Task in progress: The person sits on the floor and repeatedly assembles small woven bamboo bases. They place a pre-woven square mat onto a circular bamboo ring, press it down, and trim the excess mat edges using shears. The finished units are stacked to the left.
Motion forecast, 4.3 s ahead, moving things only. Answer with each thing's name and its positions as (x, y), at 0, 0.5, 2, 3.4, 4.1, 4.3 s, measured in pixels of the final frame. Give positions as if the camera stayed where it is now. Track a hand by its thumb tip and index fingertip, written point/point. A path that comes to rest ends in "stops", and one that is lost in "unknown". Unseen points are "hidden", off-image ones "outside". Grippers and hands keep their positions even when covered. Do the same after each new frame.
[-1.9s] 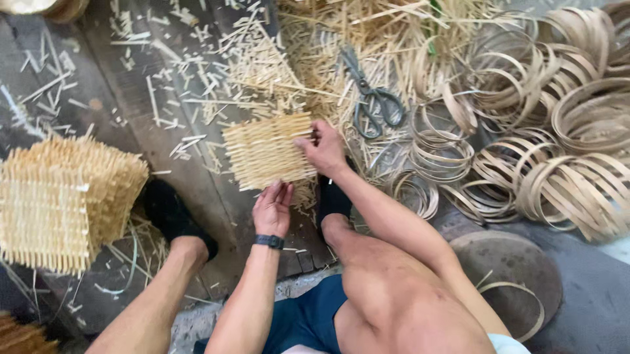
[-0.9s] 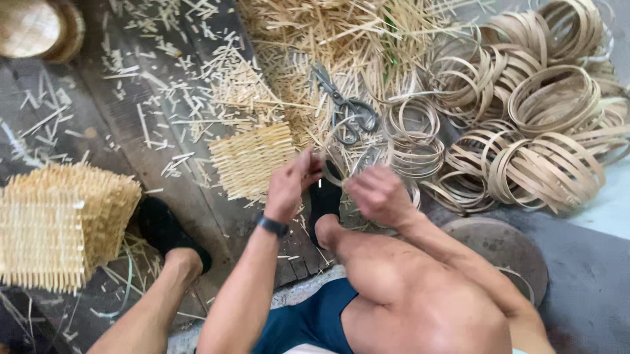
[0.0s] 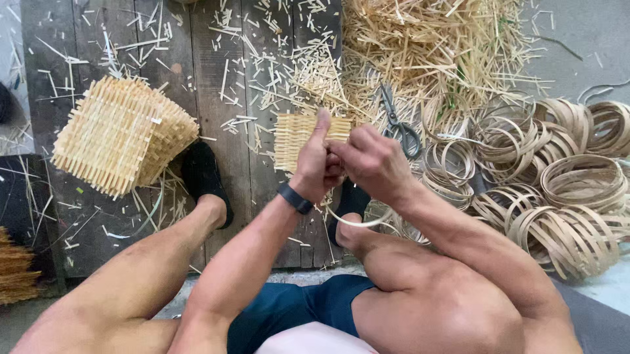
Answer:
square woven bamboo mat: (298, 140) (298, 140) (298, 140) (298, 140) (316, 133) (319, 132)
thin bamboo ring: (358, 192) (345, 153) (312, 133) stops
left hand: (319, 112)/(325, 153) (321, 105)/(323, 125) (286, 129)/(284, 125) (293, 114)/(296, 109) (310, 107)/(312, 104) (310, 107)/(309, 105)
right hand: (337, 155)/(331, 142) (377, 106)/(366, 130) (338, 131)/(340, 128) (335, 133)/(340, 140) (304, 163)/(303, 166) (301, 160)/(306, 160)

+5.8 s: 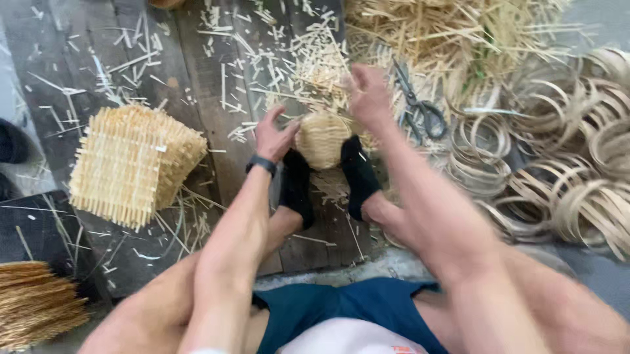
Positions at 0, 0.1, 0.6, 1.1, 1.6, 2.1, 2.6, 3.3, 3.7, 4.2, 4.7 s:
thin bamboo ring: (323, 140) (319, 135) (312, 134) (317, 99) (328, 116) (325, 114) (325, 118) (326, 121) (325, 119) (327, 119) (329, 116)
large metal shears: (413, 103) (413, 103) (408, 92) (415, 90) (373, 108) (371, 103) (377, 104) (377, 106) (378, 106) (374, 109) (376, 104)
round wooden mold with block handle: hidden hidden (312, 134) (317, 100) (328, 117) (325, 115) (327, 118) (326, 121) (325, 119) (329, 121) (330, 118)
left hand: (297, 123)/(283, 108) (315, 127)/(303, 104) (302, 163)/(302, 148) (331, 123)/(318, 86) (338, 134)/(314, 98) (332, 130)/(315, 98) (318, 137)/(324, 103) (336, 143)/(342, 110) (331, 142)/(339, 109) (347, 134)/(322, 105) (340, 136)/(323, 103)
right hand: (341, 76)/(349, 64) (391, 73)/(397, 63) (406, 128)/(420, 110) (392, 130)/(404, 127) (379, 130)/(398, 116) (388, 115)/(397, 110) (390, 114)/(402, 109) (369, 130)/(383, 134) (374, 138)/(387, 143) (394, 122)/(400, 115) (396, 112)/(403, 108)

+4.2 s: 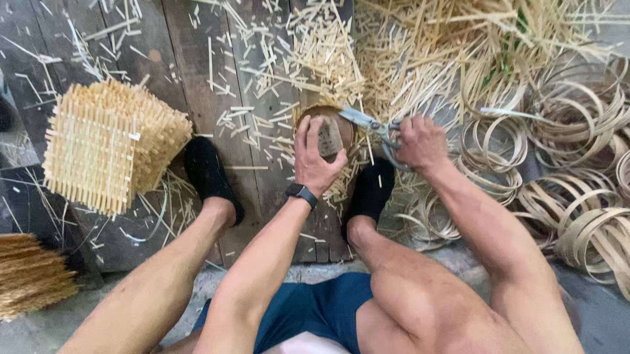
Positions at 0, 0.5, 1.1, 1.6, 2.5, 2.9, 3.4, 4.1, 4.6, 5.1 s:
thin bamboo ring: (325, 133) (327, 130) (331, 130) (334, 128) (328, 126) (330, 131) (335, 136) (333, 137) (343, 148) (340, 153)
large metal shears: (377, 128) (381, 121) (383, 120) (390, 118) (393, 130) (386, 127) (383, 125) (394, 119) (420, 105) (420, 105)
round wooden mold with block handle: (327, 135) (328, 131) (333, 131) (336, 131) (330, 127) (332, 132) (336, 138) (333, 138) (341, 156) (340, 157)
left hand: (345, 150)/(320, 118) (338, 151)/(321, 115) (338, 152)/(334, 114) (331, 154)/(342, 118) (344, 147)/(325, 112) (339, 154)/(334, 117) (335, 160)/(347, 129) (336, 165)/(345, 135) (333, 127)/(334, 121) (332, 127)/(329, 123)
right hand: (402, 136)/(410, 130) (407, 124)/(416, 121) (412, 122)/(420, 124) (414, 126)/(421, 122) (387, 151)/(409, 151) (407, 133)/(417, 128) (407, 130)/(418, 127) (414, 129)/(423, 124) (364, 137)/(366, 129) (357, 136)/(361, 137)

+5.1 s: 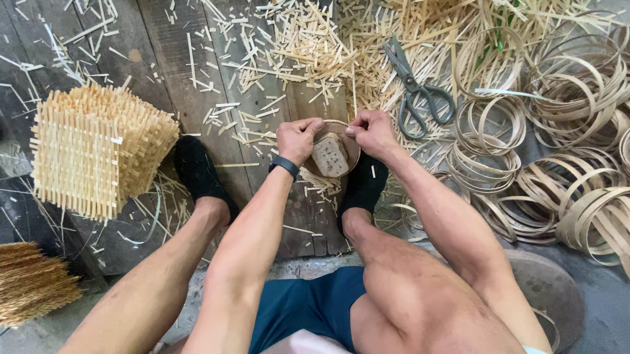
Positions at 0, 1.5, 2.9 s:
thin bamboo ring: (331, 148) (321, 146) (306, 145)
round wooden mold with block handle: (331, 152) (320, 143) (312, 150)
left hand: (320, 122)/(317, 119) (299, 147)/(304, 145) (287, 123)/(298, 125)
right hand: (347, 129)/(351, 130) (341, 143)/(339, 150) (308, 152)/(322, 146)

